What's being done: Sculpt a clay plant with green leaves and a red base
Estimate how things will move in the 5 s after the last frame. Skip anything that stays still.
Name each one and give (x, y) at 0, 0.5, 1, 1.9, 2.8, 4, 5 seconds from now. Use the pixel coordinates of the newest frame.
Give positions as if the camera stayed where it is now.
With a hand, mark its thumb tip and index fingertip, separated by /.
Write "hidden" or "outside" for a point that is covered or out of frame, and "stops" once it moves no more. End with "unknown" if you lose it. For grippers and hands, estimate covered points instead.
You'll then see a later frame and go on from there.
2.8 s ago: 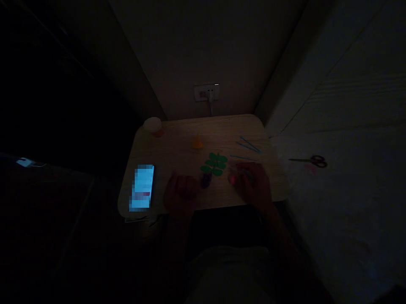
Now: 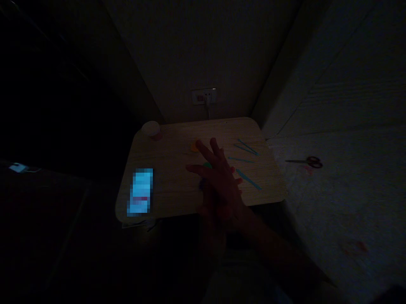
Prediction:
right hand: (189, 204)/(185, 164) (164, 208)/(162, 180) (237, 162)/(206, 140) (276, 139)/(258, 174) (211, 173)/(204, 170) (209, 172)/(211, 157) (210, 167)/(216, 175)

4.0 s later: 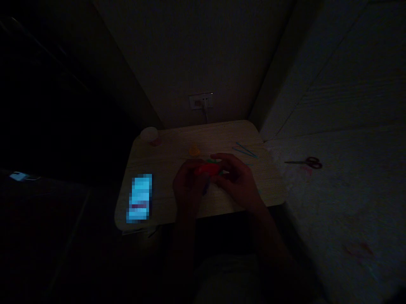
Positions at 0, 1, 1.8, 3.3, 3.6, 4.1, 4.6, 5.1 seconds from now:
left hand: (210, 171)/(203, 167) (207, 175)/(196, 176) (212, 174)/(210, 178) (210, 174)/(206, 177) (208, 174)/(202, 179) (207, 174)/(197, 180) (212, 173)/(207, 174) (216, 179)/(204, 186)
right hand: (208, 177)/(209, 162) (209, 172)/(216, 179) (206, 176)/(208, 172) (206, 179)/(211, 176) (203, 181)/(209, 180) (206, 173)/(219, 181) (208, 171)/(211, 168) (210, 170)/(214, 175)

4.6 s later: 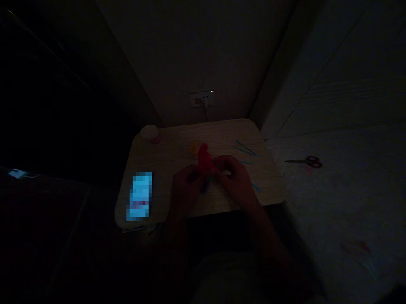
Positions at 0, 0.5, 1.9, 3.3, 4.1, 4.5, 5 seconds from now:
red modeling clay: (206, 161) (211, 163) (202, 169) hidden (139, 121) (151, 124) (208, 169)
left hand: (213, 171)/(208, 173) (216, 178)/(204, 184) (204, 166)/(203, 165) (153, 130)/(148, 131) (139, 123)/(134, 119) (149, 127)/(147, 126) (208, 173)/(202, 176)
right hand: (208, 169)/(211, 167) (210, 168)/(214, 173) (201, 176)/(211, 178) (218, 170)/(217, 173) (222, 169)/(221, 174) (218, 173)/(217, 178) (219, 165)/(215, 157)

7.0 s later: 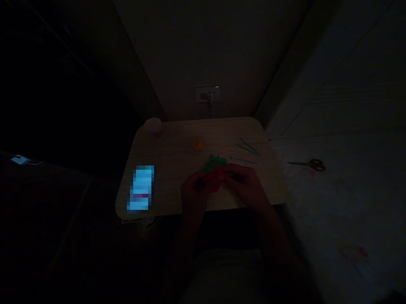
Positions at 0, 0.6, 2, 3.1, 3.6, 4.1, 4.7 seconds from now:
left hand: (219, 179)/(212, 177) (218, 179)/(210, 170) (205, 175)/(210, 179) (218, 180)/(210, 187) (207, 174)/(201, 174) (213, 178)/(211, 175) (210, 176)/(206, 174)
right hand: (216, 176)/(216, 172) (217, 172)/(217, 173) (211, 176)/(213, 177) (212, 178)/(217, 181) (222, 170)/(215, 173) (208, 185)/(219, 178) (206, 185)/(209, 172)

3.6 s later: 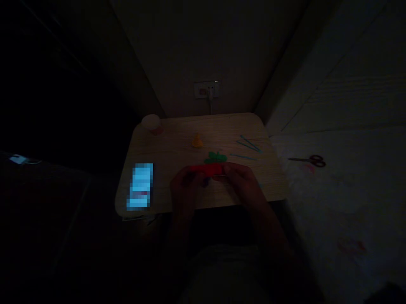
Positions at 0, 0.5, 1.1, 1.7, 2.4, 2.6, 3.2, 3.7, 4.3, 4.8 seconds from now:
red modeling clay: (209, 170) (213, 173) (207, 174) (214, 174) (213, 177) (211, 176) (212, 181) (215, 175) (212, 177) (208, 180)
left hand: (207, 171)/(200, 171) (212, 174)/(210, 172) (209, 173)/(205, 171) (210, 175)/(208, 172) (217, 184)/(213, 177) (211, 179)/(209, 179) (211, 181)/(207, 188) (205, 179)/(207, 171) (210, 179)/(207, 175) (209, 179)/(205, 180)
right hand: (221, 167)/(214, 170) (207, 181)/(219, 175) (206, 182)/(208, 169) (208, 182)/(209, 171) (211, 177)/(211, 178) (211, 179)/(211, 180) (211, 178)/(213, 183) (220, 169)/(219, 172) (214, 173)/(221, 179) (213, 176)/(210, 180)

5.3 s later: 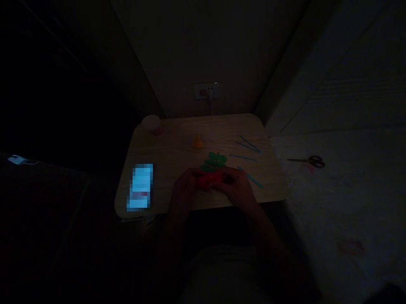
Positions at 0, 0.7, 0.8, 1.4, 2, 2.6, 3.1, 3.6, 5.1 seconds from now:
red modeling clay: (209, 180) (203, 179) (202, 180) (205, 181) (206, 180) (201, 175) (211, 179) (212, 183) (215, 177)
left hand: (198, 175)/(204, 175) (202, 175)/(200, 176) (200, 175)/(197, 179) (206, 176)/(203, 175) (203, 176)/(200, 179) (207, 175)/(199, 172) (214, 181)/(208, 175) (210, 178)/(203, 188) (214, 180)/(208, 182)
right hand: (205, 184)/(211, 181) (206, 184)/(208, 177) (206, 184)/(208, 180) (210, 180)/(221, 184) (209, 180)/(212, 176) (209, 182)/(206, 171) (209, 184)/(210, 180) (211, 181)/(213, 187) (210, 178)/(212, 178)

